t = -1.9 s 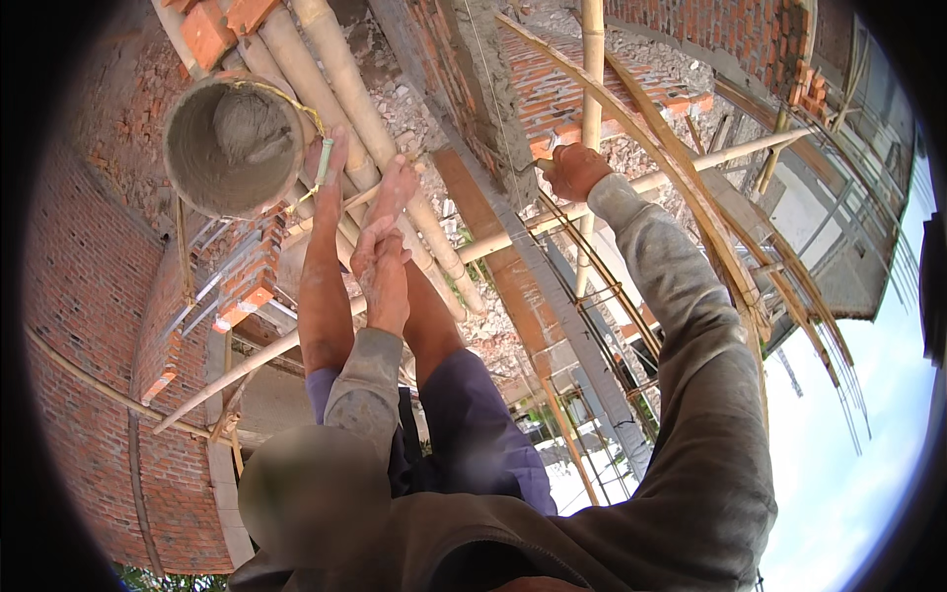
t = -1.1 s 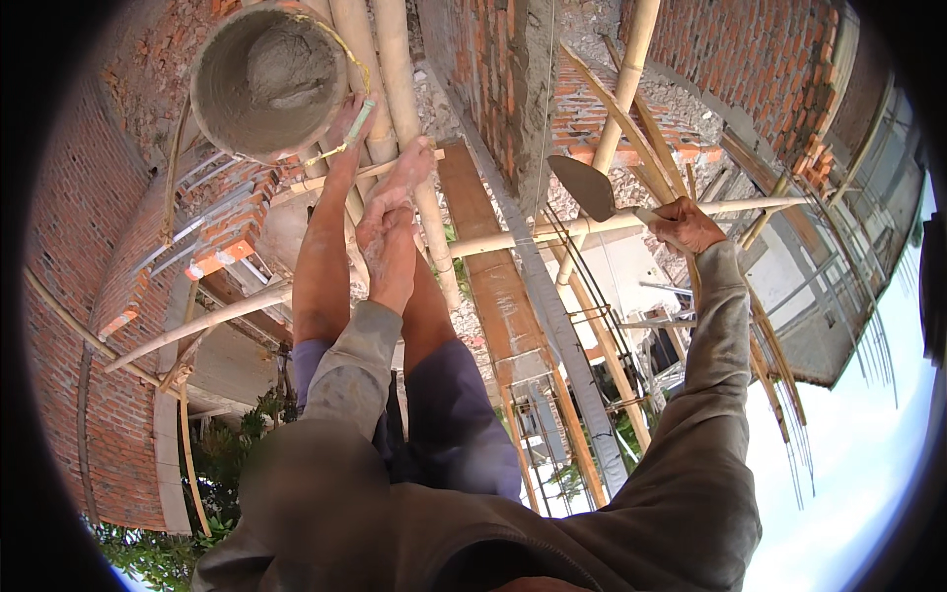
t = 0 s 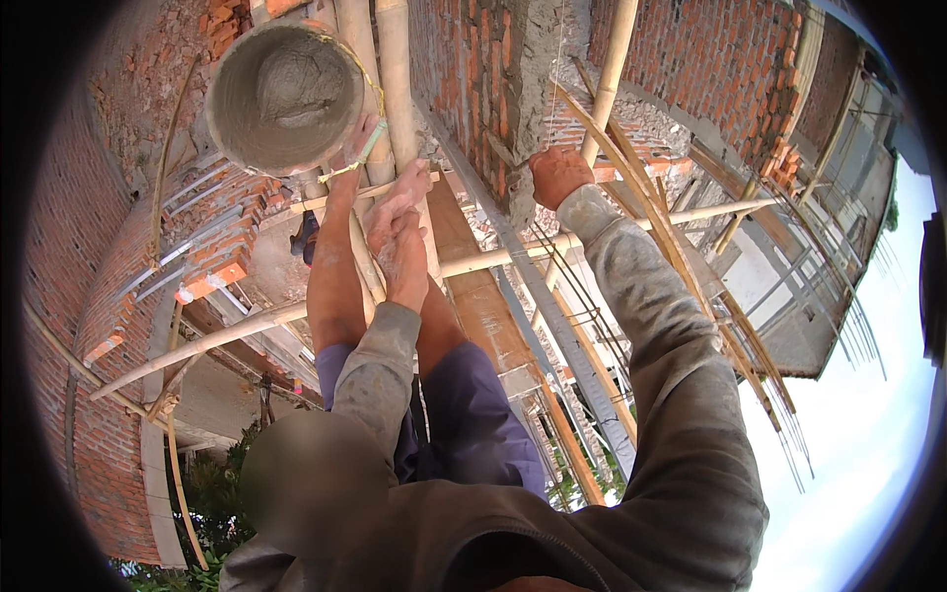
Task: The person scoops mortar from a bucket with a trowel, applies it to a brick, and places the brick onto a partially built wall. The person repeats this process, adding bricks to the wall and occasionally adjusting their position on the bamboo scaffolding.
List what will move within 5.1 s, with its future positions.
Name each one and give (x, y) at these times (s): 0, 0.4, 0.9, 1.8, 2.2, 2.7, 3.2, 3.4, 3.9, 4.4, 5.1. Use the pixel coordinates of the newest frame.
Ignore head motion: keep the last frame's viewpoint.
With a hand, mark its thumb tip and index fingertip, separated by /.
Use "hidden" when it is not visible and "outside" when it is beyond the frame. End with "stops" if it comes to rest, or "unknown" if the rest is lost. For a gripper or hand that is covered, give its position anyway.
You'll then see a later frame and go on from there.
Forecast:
steel trowel with wooden handle: (507, 157) (517, 78) (302, 95) (304, 114) stops
red clay brick: outside outside outside outside outside outside outside outside outside (559, 16) (549, 2)
left hand: (411, 208)/(408, 196) (381, 204)/(371, 193) (221, 120)/(214, 116) (226, 131)/(213, 120) (241, 198)/(238, 182) (351, 219)/(347, 195) (220, 232)/(200, 194) (149, 192)/(130, 173) unknown
right hand: (546, 176)/(542, 168) (553, 126)/(557, 135) (327, 145)/(334, 134) (328, 160)/(333, 153) (392, 155)/(397, 143) (417, 45)/(426, 20) outside outside outside (547, 19)/outside (534, 5)/outside

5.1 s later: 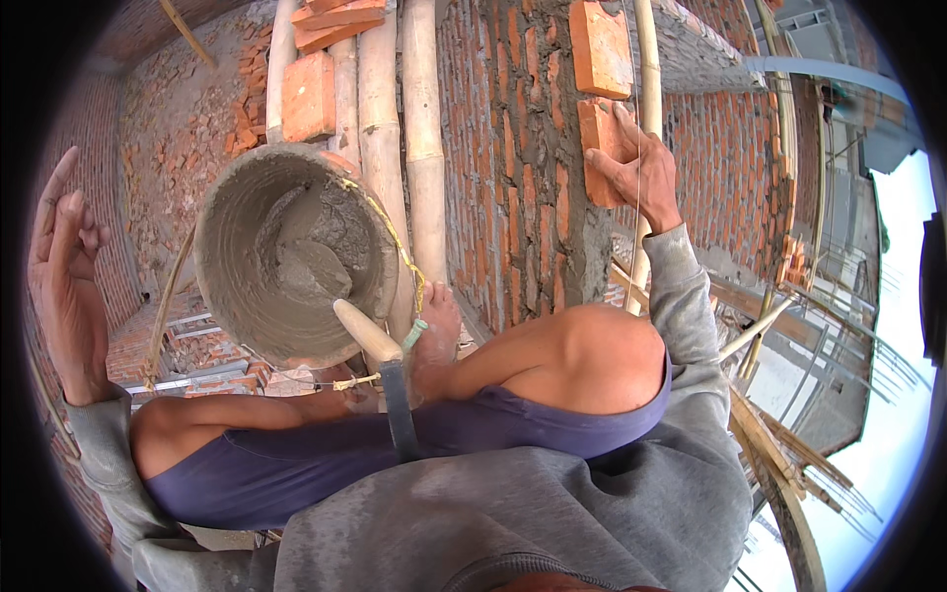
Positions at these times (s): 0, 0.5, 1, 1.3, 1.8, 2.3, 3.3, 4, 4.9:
red clay brick: (604, 151) (601, 147) (605, 149) (648, 159) (648, 159) (648, 159) (604, 144) (598, 135) (605, 152)
left hand: (73, 196)/(75, 157) (72, 198)/(73, 152) (78, 206)/(75, 156) (92, 187)/(88, 135) (72, 213)/(66, 157) (85, 199)/(75, 146) (339, 168)/(354, 93) (128, 156)/(123, 119) (206, 221)/(176, 161)
right hand: (592, 156)/(621, 108) (585, 154)/(613, 107) (615, 139)/(646, 103) (584, 136)/(582, 101) (568, 47)/(600, 12) (574, 45)/(587, 14) (597, 179)/(623, 135) (574, 176)/(604, 128) outside

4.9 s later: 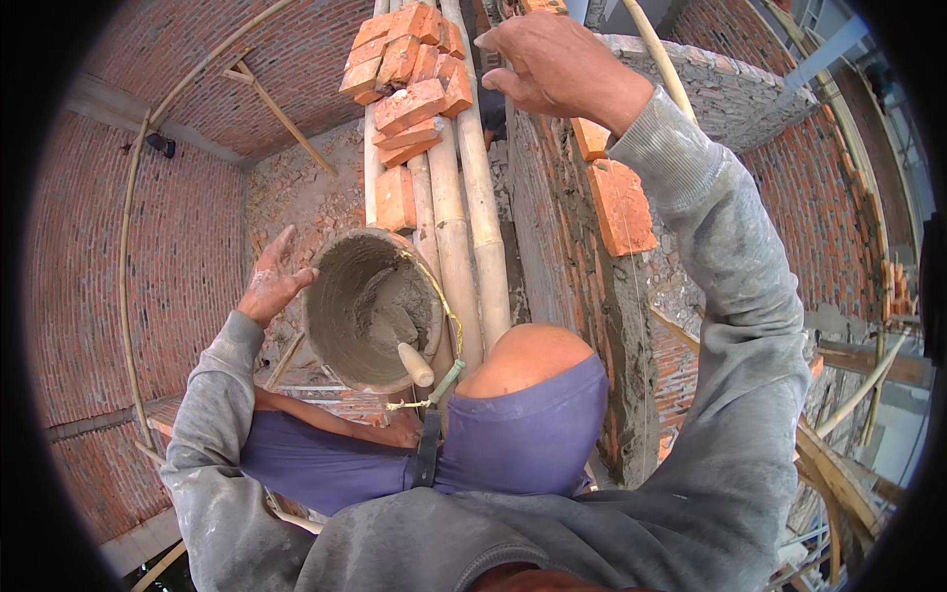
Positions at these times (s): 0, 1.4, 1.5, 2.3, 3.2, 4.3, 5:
red clay brick: (408, 107) (721, 189) (730, 191) (727, 225) (640, 300) (639, 298) (643, 314)
left hand: (310, 272)/(293, 233) (191, 267)/(196, 253) (189, 265)/(196, 254) (713, 244)/(701, 229) (287, 216)/(286, 196) (286, 221)/(286, 205) (318, 282)/(318, 269)
right hand: (505, 79)/(506, 47) (739, 120)/(685, 110) (764, 154)/(713, 144) (755, 217)/(714, 188) (629, 328)/(647, 280) (623, 331)/(664, 309) (652, 231)/(659, 228)

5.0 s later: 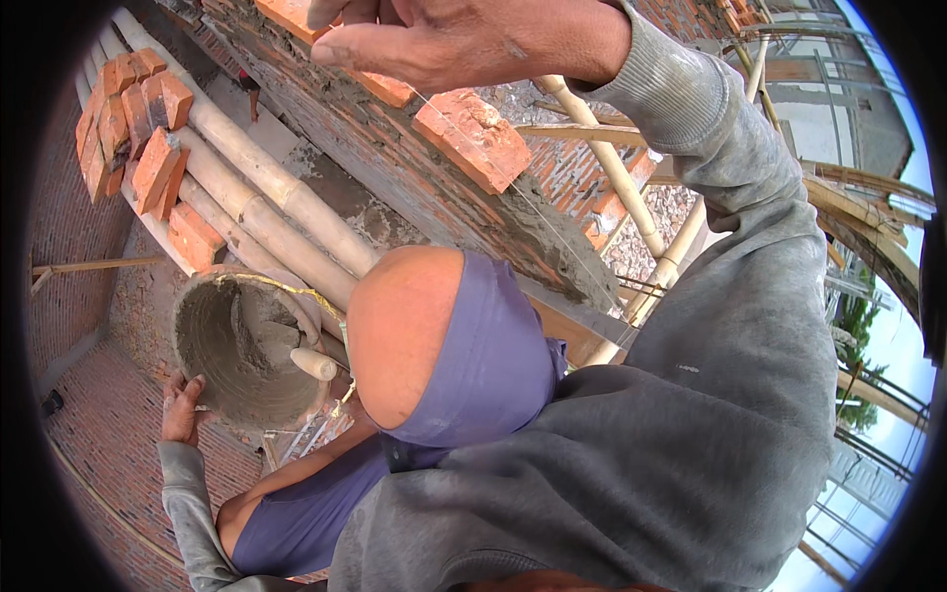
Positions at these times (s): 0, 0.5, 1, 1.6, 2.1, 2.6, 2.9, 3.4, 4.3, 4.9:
steel trowel with wooden handle: (291, 351) (296, 310) (279, 309) (318, 346) (284, 369) (343, 337) (526, 197) (606, 157) (567, 109) (581, 198)
mortar bucket with rope handle: (252, 349) (254, 314) (279, 311) (294, 333) (246, 334) (232, 326) stops
red clay brick: (472, 139) (472, 139) (472, 139) (472, 139) (472, 139) (472, 139) (472, 139) (451, 118) (492, 453) (519, 403)
left hand: (198, 374)/(192, 361) (215, 341)/(199, 308) (237, 341)/(220, 306) (254, 347)/(245, 310) (191, 327)/(178, 293) (243, 425)/(233, 409) (449, 259)/(427, 237) (474, 143)/(416, 125) (508, 458)/(409, 435) (535, 410)/(452, 393)
right hand: (389, 42)/(401, 36) (351, 324)/(353, 300) (370, 335)/(360, 318) (383, 362)/(383, 347) (366, 392)/(372, 377) (471, 376)/(456, 359) (676, 264)/(643, 245) (695, 236)/(676, 233) (606, 231)/(601, 188) (631, 301)/(618, 263)

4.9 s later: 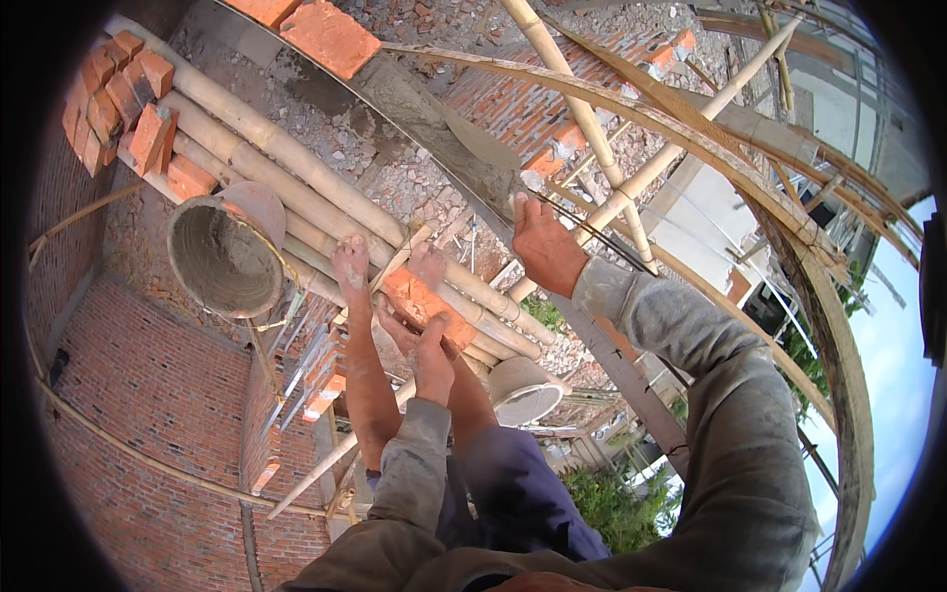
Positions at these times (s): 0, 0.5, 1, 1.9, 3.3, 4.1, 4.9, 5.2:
steel trowel with wooden handle: (493, 155) (504, 177) (390, 87) (462, 63) (462, 63) (249, 251) stops
red clay brick: (428, 309) (426, 309) (417, 306) (431, 304) (424, 301) (392, 297) (430, 252) (465, 115)
left hand: (440, 315)/(388, 296) (438, 313)/(389, 293) (431, 312)/(386, 290) (445, 309)/(400, 283) (428, 306)/(404, 276) (419, 313)/(358, 271) (443, 303)/(410, 256) (476, 330)/(461, 306)
right hand: (535, 239)/(527, 207) (579, 217)/(554, 193) (482, 96)/(447, 81) (576, 106)/(532, 78) (542, 145)/(523, 108) (409, 327)/(391, 270) (453, 309)/(436, 189) (473, 147)/(475, 70)

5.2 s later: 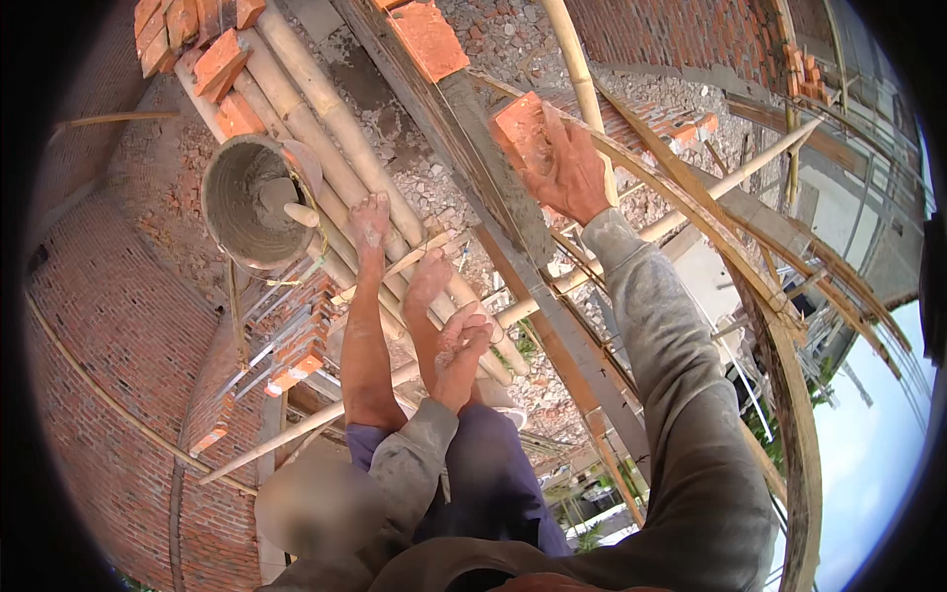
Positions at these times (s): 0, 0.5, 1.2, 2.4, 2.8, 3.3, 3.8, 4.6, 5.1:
steel trowel with wooden handle: (284, 206) (284, 206) (284, 206) (284, 206) (265, 209) (490, 88) (576, 169) (539, 90) (529, 81)
red clay brick: (530, 141) (478, 110) (469, 101) (470, 110) stops
left hand: (484, 322)/(471, 301) (481, 306)/(479, 293) (483, 300)/(482, 292) (501, 293)/(497, 281) (494, 288)/(492, 278) (335, 207)/(331, 193) (501, 46)/(519, 36) (484, 149)/(455, 145) (481, 146)/(466, 143)
right hand: (523, 167)/(544, 107) (467, 135)/(472, 90) (458, 134)/(483, 79) (311, 240)/(296, 205) (310, 226)/(309, 210) (565, 179)/(556, 172) (603, 194)/(590, 197) (575, 121)/(570, 113) (562, 122)/(555, 109)

